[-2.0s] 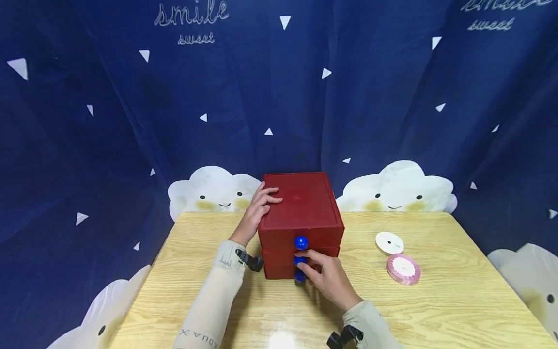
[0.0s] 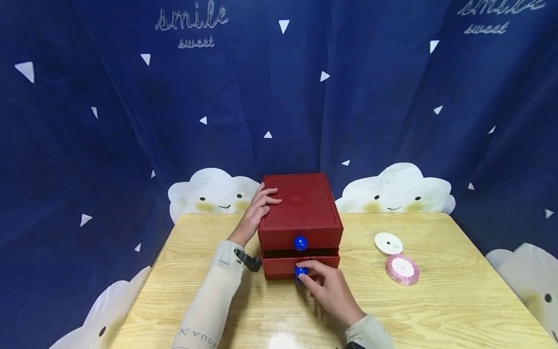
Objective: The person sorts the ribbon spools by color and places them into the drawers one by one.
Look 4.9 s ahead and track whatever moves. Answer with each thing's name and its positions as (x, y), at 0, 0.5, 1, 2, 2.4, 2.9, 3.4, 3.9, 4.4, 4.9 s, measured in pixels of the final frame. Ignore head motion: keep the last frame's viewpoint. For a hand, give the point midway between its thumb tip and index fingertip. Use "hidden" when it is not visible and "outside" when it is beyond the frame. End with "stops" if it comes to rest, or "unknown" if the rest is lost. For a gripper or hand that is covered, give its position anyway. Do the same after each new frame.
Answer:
red middle drawer with blue knob: (301, 264) (301, 266) (302, 270) (303, 276) (304, 279) (303, 282) (304, 284) (303, 286) stops
right hand: (300, 272) (301, 276) (301, 283) (303, 295) (304, 302) (304, 310) (303, 313) (303, 317) (304, 321) (305, 326)

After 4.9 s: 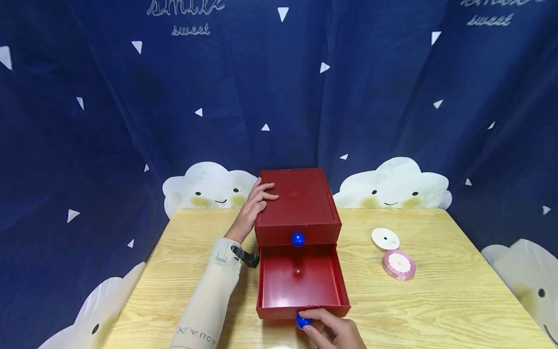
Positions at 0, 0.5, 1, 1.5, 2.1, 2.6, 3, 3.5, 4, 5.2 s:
right hand: (302, 322) (303, 328) (305, 330) (309, 330) (336, 327) (368, 316) (387, 301) (400, 289) (409, 277) (401, 263)

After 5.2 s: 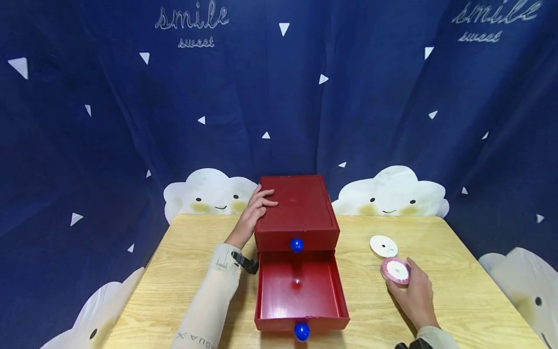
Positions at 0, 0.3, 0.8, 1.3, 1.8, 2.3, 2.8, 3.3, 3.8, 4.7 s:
pink ribbon spool: (397, 271) (396, 271) (394, 270) (394, 270) (391, 273) (385, 269) (377, 266) (365, 267) (343, 270) (308, 273)
right hand: (399, 269) (396, 266) (395, 264) (392, 264) (390, 267) (384, 265) (374, 262) (360, 265) (337, 268) (304, 276)

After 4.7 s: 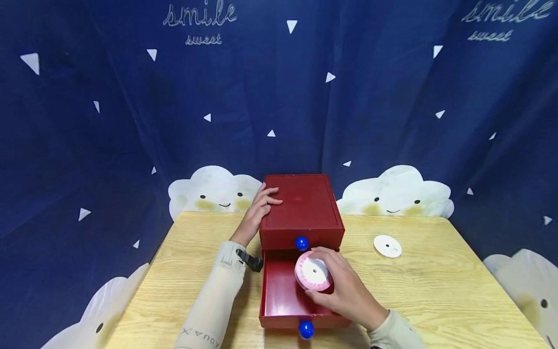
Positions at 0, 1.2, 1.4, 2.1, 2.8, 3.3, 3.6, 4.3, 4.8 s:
pink ribbon spool: (314, 271) (299, 286) (300, 285) stops
right hand: (308, 274) (296, 295) (297, 296) (298, 294) (300, 296) (308, 302) (310, 313) outside (304, 343)

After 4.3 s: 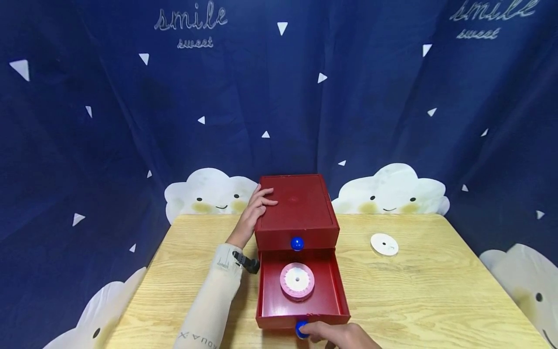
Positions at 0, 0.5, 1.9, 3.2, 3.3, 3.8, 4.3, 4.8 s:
red middle drawer with blue knob: (302, 291) (301, 292) (300, 287) (299, 276) (299, 274) (298, 270) (298, 267) (298, 263)
right hand: (305, 348) (300, 342) (296, 321) (297, 293) (297, 291) (296, 283) (297, 275) (296, 269)

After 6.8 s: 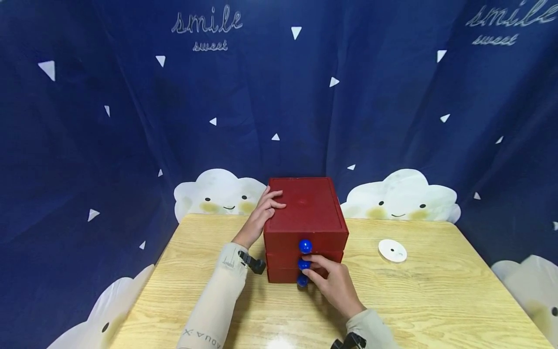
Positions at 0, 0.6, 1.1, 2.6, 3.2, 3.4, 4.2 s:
right hand: (305, 266) (308, 268) (310, 275) (301, 282) (301, 283) (301, 284) (302, 291)

